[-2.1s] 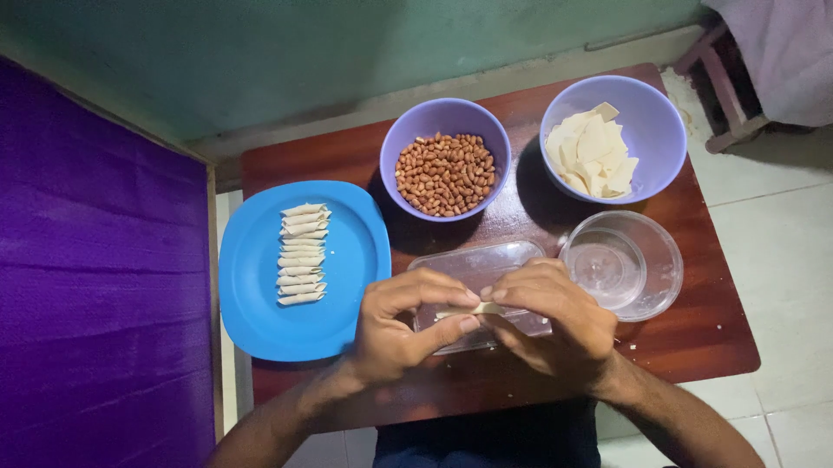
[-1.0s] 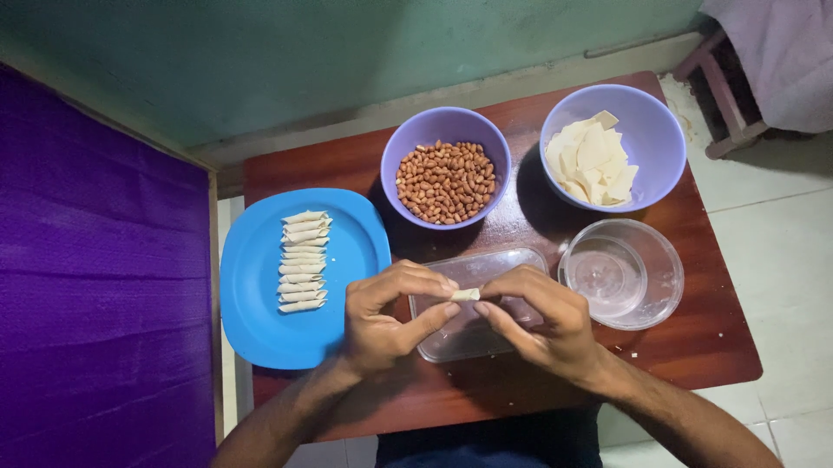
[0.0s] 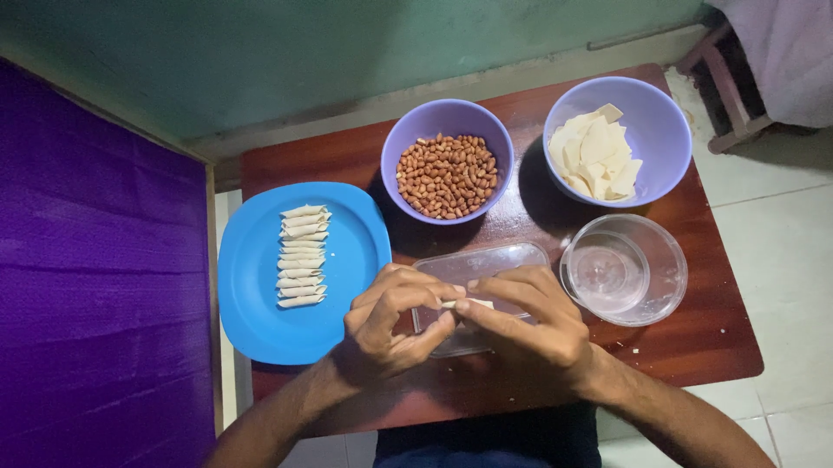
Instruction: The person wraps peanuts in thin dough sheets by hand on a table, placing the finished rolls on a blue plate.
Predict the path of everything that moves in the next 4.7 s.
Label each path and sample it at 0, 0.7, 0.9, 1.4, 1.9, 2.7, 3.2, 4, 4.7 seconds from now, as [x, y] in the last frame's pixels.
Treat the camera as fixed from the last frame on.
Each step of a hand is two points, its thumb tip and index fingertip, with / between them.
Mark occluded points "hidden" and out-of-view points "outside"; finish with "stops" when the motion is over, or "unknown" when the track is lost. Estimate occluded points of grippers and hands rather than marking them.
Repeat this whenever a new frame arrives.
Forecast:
rolled dough wrap: [466, 304] [455, 308] [457, 309] [449, 309] [452, 317] [411, 332] [361, 355] [308, 340] [287, 321]
left hand: [460, 300]/[444, 308] [458, 305]/[438, 310] [458, 307]/[436, 310] [459, 307]/[436, 303] [458, 322]/[440, 314] [415, 330]/[397, 330] [367, 352]/[353, 359] [302, 344]/[300, 347] [274, 327]/[267, 331]
right hand: [464, 321]/[456, 314] [472, 331]/[473, 320] [467, 330]/[488, 310] [463, 314]/[478, 296] [477, 334]/[489, 299] [441, 338]/[443, 302] [380, 355]/[365, 329] [322, 343]/[298, 315] [311, 313]/[287, 304]

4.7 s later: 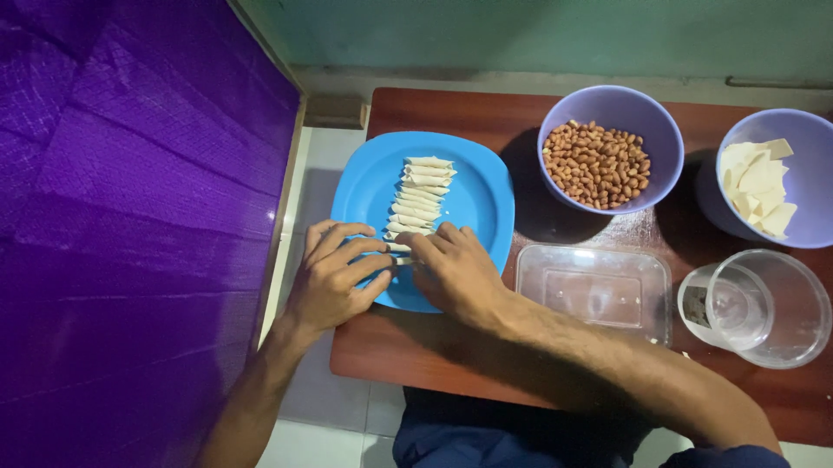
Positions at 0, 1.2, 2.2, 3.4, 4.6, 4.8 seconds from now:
left hand: [396, 263]/[390, 264] [391, 249]/[389, 261] [409, 245]/[405, 250] [545, 174]/[568, 134] [573, 184]/[565, 162] [563, 179]/[560, 163]
right hand: [419, 262]/[404, 246] [419, 255]/[419, 258] [473, 280]/[473, 287] [573, 198]/[559, 143] [624, 148]/[625, 138] [624, 156]/[625, 143]

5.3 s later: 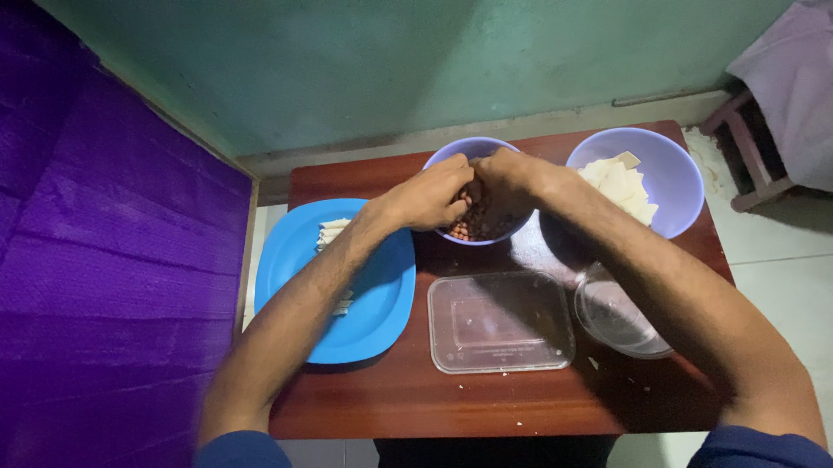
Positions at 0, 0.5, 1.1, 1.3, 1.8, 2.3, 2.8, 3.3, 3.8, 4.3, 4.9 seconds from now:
left hand: [465, 203]/[474, 188] [444, 212]/[457, 191] [440, 199]/[447, 187] [441, 198]/[445, 189] [443, 196]/[447, 187] [443, 195]/[446, 186] [448, 193]/[448, 186] [475, 229]/[479, 189] [469, 197]/[480, 184] [477, 185]/[487, 163] [459, 225]/[451, 205]
right hand: [478, 226]/[470, 189] [476, 210]/[471, 194] [474, 185]/[474, 171] [477, 188]/[487, 179] [482, 186]/[492, 185] [479, 213]/[483, 206] [485, 208]/[490, 199] [502, 177]/[506, 174] [508, 171]/[504, 169] [500, 168]/[493, 168] [492, 209]/[487, 203]

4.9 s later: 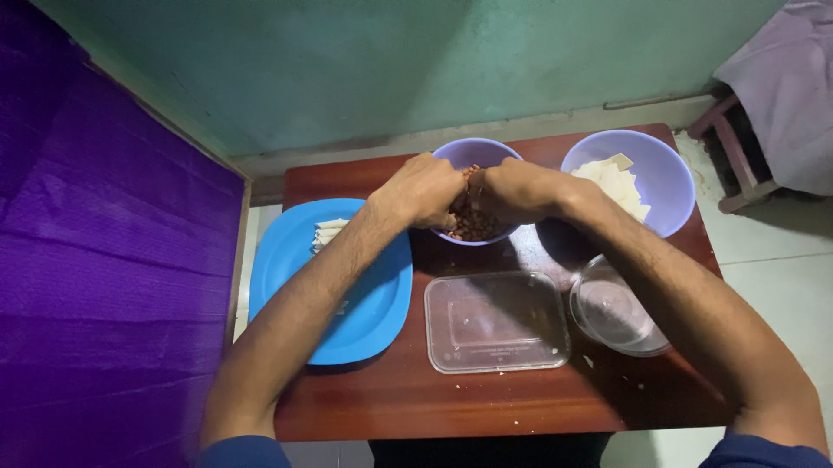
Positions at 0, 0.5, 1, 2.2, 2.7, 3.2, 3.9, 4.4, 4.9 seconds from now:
thin dough sheet: hidden hidden hidden [628, 178] [647, 167] [658, 165] [675, 163] [665, 159] [640, 159]
left hand: [455, 225]/[447, 205] [454, 229]/[452, 205] [447, 209]/[445, 189] [513, 183]/[492, 176] [598, 179]/[592, 164] [620, 168]/[620, 164] [617, 187]/[614, 178] [620, 184]/[612, 181] [604, 171]/[598, 164]
right hand: [488, 209]/[484, 204] [491, 182]/[478, 169] [485, 182]/[473, 170] [637, 177]/[619, 162] [641, 165]/[645, 160] [634, 187]/[629, 168] [664, 149]/[657, 145] [635, 176]/[638, 157] [634, 175]/[630, 162]

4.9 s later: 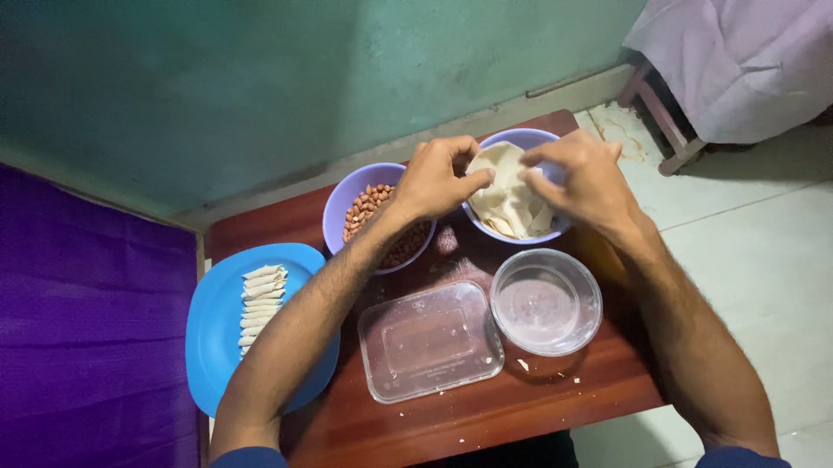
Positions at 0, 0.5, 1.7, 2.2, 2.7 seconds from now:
right hand: [527, 172]/[521, 161] [517, 169]/[509, 160] [523, 210]/[519, 203] [526, 226]/[513, 205] [538, 179]/[541, 155]

